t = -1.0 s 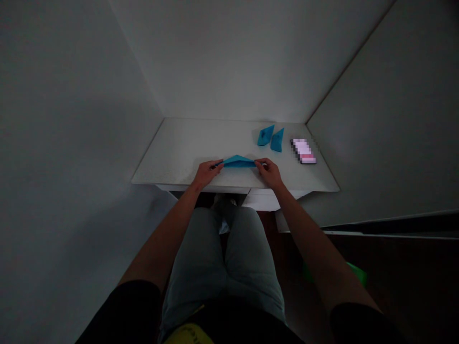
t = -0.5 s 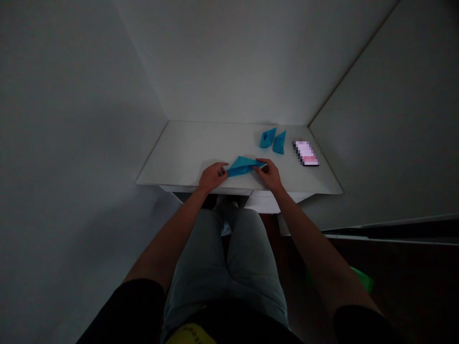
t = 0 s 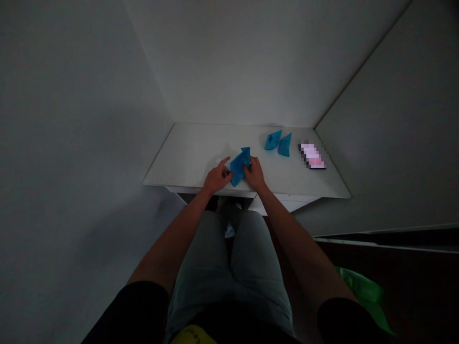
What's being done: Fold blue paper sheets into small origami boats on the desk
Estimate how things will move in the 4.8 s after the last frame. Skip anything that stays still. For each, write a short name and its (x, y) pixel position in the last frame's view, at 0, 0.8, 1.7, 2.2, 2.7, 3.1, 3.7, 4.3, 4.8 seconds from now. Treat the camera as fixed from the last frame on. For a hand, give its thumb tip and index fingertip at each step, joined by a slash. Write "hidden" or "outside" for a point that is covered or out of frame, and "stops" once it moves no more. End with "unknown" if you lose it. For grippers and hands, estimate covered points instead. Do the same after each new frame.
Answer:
blue origami paper boat: (240, 166) (235, 173) (229, 173) (225, 176) (226, 174) (233, 166) (228, 166) (233, 170) (235, 171)
left hand: (232, 174)/(230, 158) (227, 167)/(233, 160) (221, 167)/(224, 162) (222, 166)/(220, 165) (221, 166)/(216, 160) (228, 172)/(224, 163) (237, 176)/(233, 169) (229, 171)/(223, 160) (228, 179)/(235, 171)
right hand: (243, 166)/(242, 158) (240, 167)/(236, 159) (238, 173)/(234, 164) (233, 180)/(227, 168) (234, 179)/(229, 163) (240, 170)/(239, 159) (238, 174)/(234, 164) (244, 169)/(239, 163) (240, 177)/(237, 167)

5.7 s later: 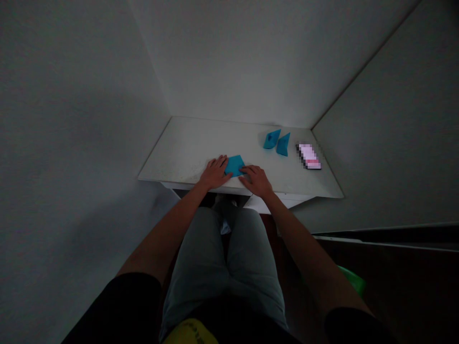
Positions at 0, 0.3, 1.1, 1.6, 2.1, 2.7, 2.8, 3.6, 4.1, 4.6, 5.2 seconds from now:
blue origami paper boat: (235, 165) (238, 170) (238, 174) (239, 173) (239, 173) (239, 175) (239, 173) (237, 176) (241, 170) (245, 166) (246, 171)
left hand: (231, 174)/(230, 160) (234, 183)/(233, 165) (229, 175)/(231, 172) (229, 170)/(230, 167) (228, 169)/(230, 166) (235, 180)/(242, 170) (239, 184)/(242, 170) (235, 190)/(237, 169) (241, 170)/(238, 170) (237, 163)/(236, 164) (238, 167)/(237, 164)
right hand: (239, 178)/(239, 170) (243, 179)/(242, 169) (248, 177)/(244, 173) (250, 172)/(246, 165) (251, 171)/(244, 165) (245, 179)/(240, 169) (244, 180)/(239, 169) (244, 179)/(241, 167) (255, 168)/(250, 163) (256, 166)/(258, 170) (254, 167)/(255, 167)

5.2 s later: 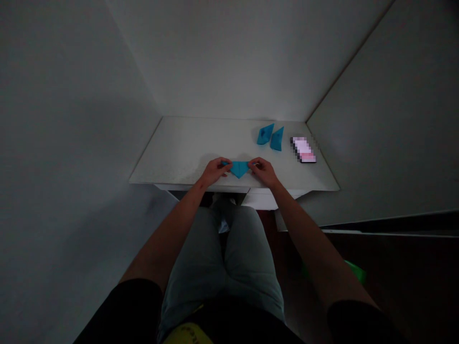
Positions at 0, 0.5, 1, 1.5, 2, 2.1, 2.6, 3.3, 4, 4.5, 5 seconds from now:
left hand: (231, 165)/(231, 162) (237, 172)/(236, 169) (245, 174)/(241, 167) (243, 174)/(242, 159) (233, 166)/(237, 162) (236, 166)/(236, 164) (238, 162)/(238, 165) (236, 159)/(235, 163) (237, 163)/(231, 160) (240, 169)/(236, 165) (226, 152)/(226, 160)
right hand: (248, 164)/(249, 164) (244, 166)/(246, 158) (243, 168)/(243, 155) (243, 168)/(242, 156) (251, 163)/(246, 163) (249, 164)/(247, 164) (247, 163)/(249, 166) (249, 160)/(251, 165) (256, 156)/(260, 159) (247, 165)/(255, 172) (258, 154)/(253, 173)

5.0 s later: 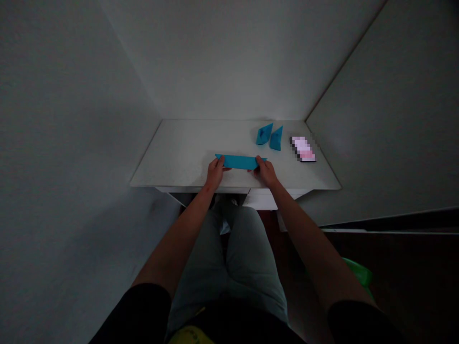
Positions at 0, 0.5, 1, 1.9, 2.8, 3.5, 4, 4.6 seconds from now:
blue origami paper boat: (240, 162) (234, 164) (230, 163) (322, 80) (288, 127) stops
blue origami paper sheet: (276, 140) (276, 140) (276, 140) (276, 140) (277, 141) (245, 137) (229, 162) (233, 166)
left hand: (225, 153)/(225, 161) (214, 151)/(216, 161) (211, 149)/(213, 159) (216, 164)/(205, 155) (216, 163)/(206, 155) (219, 162)/(211, 150) (217, 165)/(217, 160) (224, 167)/(224, 160)
right hand: (257, 154)/(253, 173) (252, 157)/(250, 174) (243, 170)/(245, 166) (321, 109)/(318, 105) (279, 153)/(280, 151) (253, 159)/(249, 156) (243, 164)/(241, 160) (241, 167)/(238, 157)

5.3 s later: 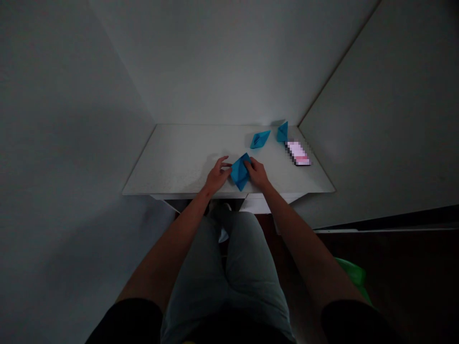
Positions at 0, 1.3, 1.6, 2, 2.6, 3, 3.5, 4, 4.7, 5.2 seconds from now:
blue origami paper sheet: (240, 172) (231, 177) (232, 175) (229, 175) (238, 178) (242, 173) (241, 167) (239, 172) stops
left hand: (230, 169)/(229, 158) (231, 166)/(227, 165) (227, 165)/(227, 167) (224, 163)/(225, 166) (233, 174)/(238, 164) (233, 171)/(234, 163) (234, 169)/(233, 161) (230, 164)/(230, 161) (228, 169)/(230, 165) (229, 166)/(230, 166)
right hand: (243, 161)/(245, 167) (237, 173)/(237, 175) (237, 170)/(238, 168) (232, 175)/(235, 163) (237, 170)/(239, 171) (253, 157)/(251, 164) (249, 156)/(250, 159) (247, 159)/(245, 155) (238, 165)/(240, 167) (238, 164)/(241, 169)

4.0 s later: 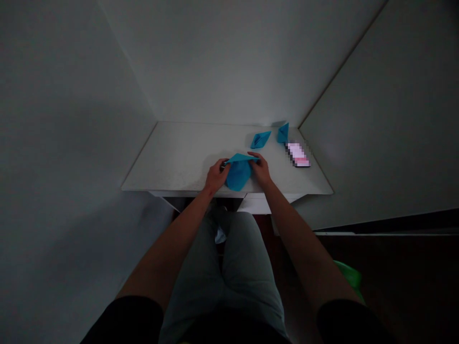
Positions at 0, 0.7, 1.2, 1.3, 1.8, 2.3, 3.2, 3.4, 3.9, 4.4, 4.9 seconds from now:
blue origami paper sheet: (239, 171) (235, 173) (236, 171) (236, 172) (233, 170) (230, 165) (228, 160) (224, 164) (207, 172) (177, 167) (161, 160)
left hand: (230, 164)/(230, 161) (228, 168)/(230, 164) (228, 165)/(230, 166) (228, 164)/(229, 165) (207, 157)/(210, 161) (198, 153)/(200, 157) (202, 156)/(203, 159) (196, 155)/(196, 158) (207, 170)/(208, 160) (192, 161)/(181, 154) (182, 149)/(165, 145)
right hand: (247, 159)/(246, 154) (238, 165)/(239, 167) (238, 164)/(240, 169) (239, 163)/(241, 168) (250, 156)/(248, 159) (257, 154)/(253, 155) (255, 154)/(254, 154) (253, 154)/(254, 157) (252, 154)/(254, 156) (252, 154)/(251, 158) (247, 157)/(247, 161)

